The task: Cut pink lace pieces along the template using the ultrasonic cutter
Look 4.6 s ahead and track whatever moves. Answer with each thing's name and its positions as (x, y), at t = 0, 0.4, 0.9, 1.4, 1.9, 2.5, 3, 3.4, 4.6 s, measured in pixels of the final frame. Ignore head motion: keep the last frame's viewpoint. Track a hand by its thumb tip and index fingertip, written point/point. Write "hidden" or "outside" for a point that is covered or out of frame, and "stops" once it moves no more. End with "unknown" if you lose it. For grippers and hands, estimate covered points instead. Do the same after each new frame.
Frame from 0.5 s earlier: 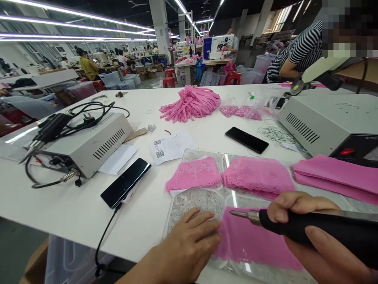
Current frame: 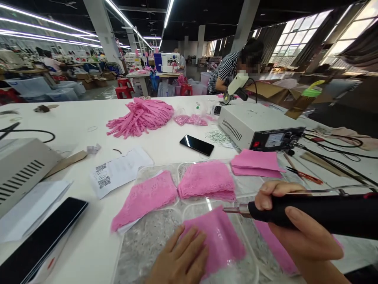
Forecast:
black handheld ultrasonic cutter: (313, 214) (324, 209) (305, 204) (307, 202) (306, 203) (325, 206) (325, 204) (329, 204) (337, 219)
left hand: (202, 260)/(207, 250) (226, 249)/(227, 227) (230, 255)/(230, 227) (234, 253)/(231, 227) (232, 253)/(232, 227) (229, 249)/(232, 228) (228, 249)/(233, 228) (227, 248)/(232, 228) (227, 249)/(235, 232)
right hand: (287, 205)/(279, 196) (308, 204)/(296, 197) (283, 198)/(279, 191) (282, 195)/(277, 190) (275, 196)/(274, 194) (302, 203)/(292, 198) (293, 200)/(287, 200) (303, 201)/(294, 198) (307, 215)/(297, 213)

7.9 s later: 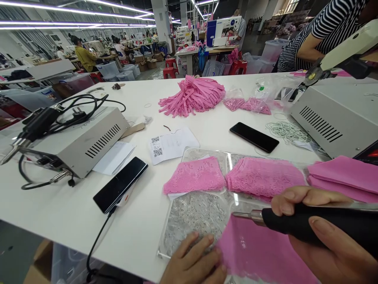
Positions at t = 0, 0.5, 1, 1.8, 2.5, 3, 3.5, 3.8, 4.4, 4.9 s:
black handheld ultrasonic cutter: (319, 224) (308, 245) (296, 243) (278, 272) (298, 265) (315, 237) (297, 257) (291, 261) (293, 262) outside
left hand: (218, 274)/(224, 268) (220, 277)/(224, 272) outside/(225, 271) outside/(222, 280) outside/(221, 280) (212, 277)/(223, 266) outside/(223, 269) outside/(222, 270) outside/(223, 270) (211, 263)/(222, 257)
right hand: (307, 211)/(313, 208) (308, 234)/(303, 224) (302, 238)/(304, 231) (292, 280)/(284, 258) (310, 268)/(299, 251) (316, 232)/(319, 221) (310, 258)/(300, 236) (313, 268)/(300, 243) (305, 271)/(298, 256) outside

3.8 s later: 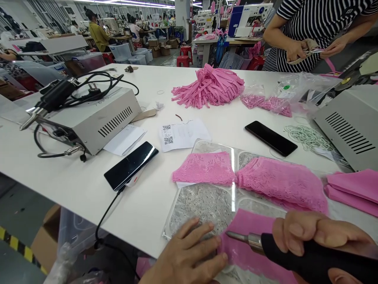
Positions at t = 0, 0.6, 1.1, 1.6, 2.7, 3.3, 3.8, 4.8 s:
black handheld ultrasonic cutter: (313, 260) (315, 262) outside outside outside outside hidden hidden
left hand: outside/(226, 258) outside/(226, 258) (215, 251)/(226, 247) (256, 233)/(263, 225) (249, 237)/(257, 226) (251, 237)/(257, 225) (248, 233)/(254, 224) outside/(327, 277)
right hand: (341, 271)/(326, 245) (330, 272)/(320, 257) outside outside outside outside outside unknown

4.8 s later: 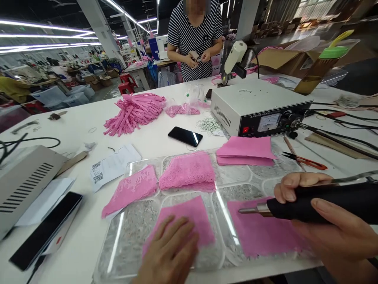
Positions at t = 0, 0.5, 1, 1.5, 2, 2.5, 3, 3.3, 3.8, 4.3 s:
black handheld ultrasonic cutter: (325, 204) outside outside outside outside outside outside outside outside outside
left hand: (194, 245)/(200, 237) (267, 246)/(265, 231) (296, 255)/(285, 222) (320, 263)/(292, 222) (320, 265)/(291, 222) (311, 254)/(293, 220) (309, 253)/(295, 220) (308, 251)/(294, 220) (306, 250)/(294, 219) (310, 256)/(292, 221)
right hand: (316, 198)/(309, 189) outside outside outside outside outside outside outside outside outside

